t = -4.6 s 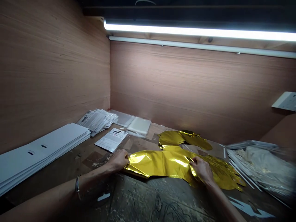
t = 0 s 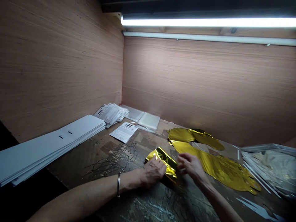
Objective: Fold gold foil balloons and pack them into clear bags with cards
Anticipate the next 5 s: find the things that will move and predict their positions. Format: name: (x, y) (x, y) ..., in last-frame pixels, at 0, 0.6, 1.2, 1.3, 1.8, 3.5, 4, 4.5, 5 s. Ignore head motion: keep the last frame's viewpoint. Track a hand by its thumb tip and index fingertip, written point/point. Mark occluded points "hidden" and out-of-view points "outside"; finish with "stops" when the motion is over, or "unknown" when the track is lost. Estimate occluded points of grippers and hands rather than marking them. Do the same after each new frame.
gold foil balloon: (164, 163) (164, 165) (162, 164) (163, 164) (165, 167) (170, 178) (168, 191) hidden hidden
white folding printed card: (60, 136) (60, 136) (60, 136) (60, 136) (60, 136) (142, 174) (153, 175) (169, 184) (166, 186)
left hand: (160, 174)/(163, 172) (160, 182)/(168, 178) (155, 165)/(157, 169) (155, 166)/(156, 166) (158, 172)/(159, 172) (129, 174)/(137, 169) (136, 155)/(137, 141) (169, 203)/(169, 177) (169, 205)/(169, 178)
right hand: (178, 160)/(176, 156) (172, 181)/(165, 178) (169, 167)/(168, 170) (169, 167)/(170, 170) (172, 168)/(172, 172) (174, 172)/(172, 176) (172, 186)/(175, 186) unknown

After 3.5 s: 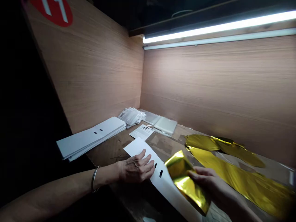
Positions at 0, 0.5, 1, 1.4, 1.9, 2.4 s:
gold foil balloon: (186, 181) (184, 196) hidden hidden hidden hidden
white folding printed card: (159, 171) (170, 173) (185, 186) (183, 189) (185, 190) (186, 192)
left hand: (147, 169)/(154, 167) (154, 152)/(154, 142) (185, 205)/(186, 182) (185, 209)/(186, 183) unknown
right hand: (191, 175)/(189, 180) (190, 193)/(193, 194) unknown

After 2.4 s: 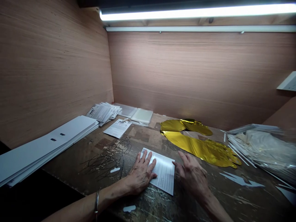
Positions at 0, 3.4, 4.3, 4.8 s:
white folding printed card: (159, 171) hidden (160, 162) (162, 157)
clear plastic bag: hidden (154, 135) (151, 133) (150, 130)
left hand: (156, 176)/(157, 161) (151, 139)/(148, 141) (150, 142)/(148, 141) (149, 135)/(151, 137)

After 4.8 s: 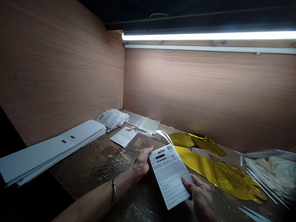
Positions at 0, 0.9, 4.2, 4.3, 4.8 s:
white folding printed card: (170, 176) (167, 163) (161, 160) (160, 158) (166, 154)
clear plastic bag: (157, 143) (162, 148) (161, 162) (160, 160) (166, 155)
white plastic straw: hidden hidden hidden (222, 183) (187, 172)
left hand: (156, 149)/(158, 151) (162, 155)/(163, 153) (155, 174)/(156, 172) (155, 172)/(157, 170) (164, 164)/(164, 165)

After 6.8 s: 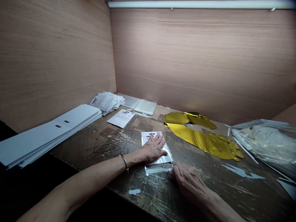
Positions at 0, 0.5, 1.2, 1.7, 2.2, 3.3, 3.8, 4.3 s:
white folding printed card: (156, 148) (159, 149) (159, 150) (155, 148) (121, 112) (123, 115) stops
clear plastic bag: (157, 152) (159, 152) (159, 150) (155, 148) (121, 112) (123, 115) stops
gold foil balloon: (203, 141) (203, 141) (203, 141) (203, 141) (207, 141) (194, 133) (214, 136) (249, 143)
left hand: (168, 153)/(165, 141) (171, 156)/(171, 145) (153, 161)/(155, 161) (144, 155)/(149, 145) (109, 118)/(116, 118) (179, 127)/(177, 125) (184, 134)/(180, 127) (186, 118)/(189, 130)

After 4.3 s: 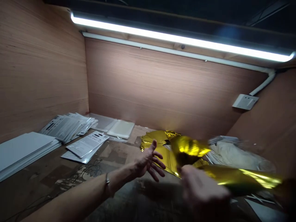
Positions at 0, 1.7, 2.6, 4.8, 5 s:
gold foil balloon: (215, 170) (139, 194) (141, 188) (114, 191) (111, 190)
left hand: (158, 147)/(163, 158) (100, 187)/(114, 167) unknown
right hand: (173, 178)/(169, 174) (173, 196)/(164, 188) (154, 205)/(150, 185) (97, 179)/(94, 170) (96, 180)/(96, 169)

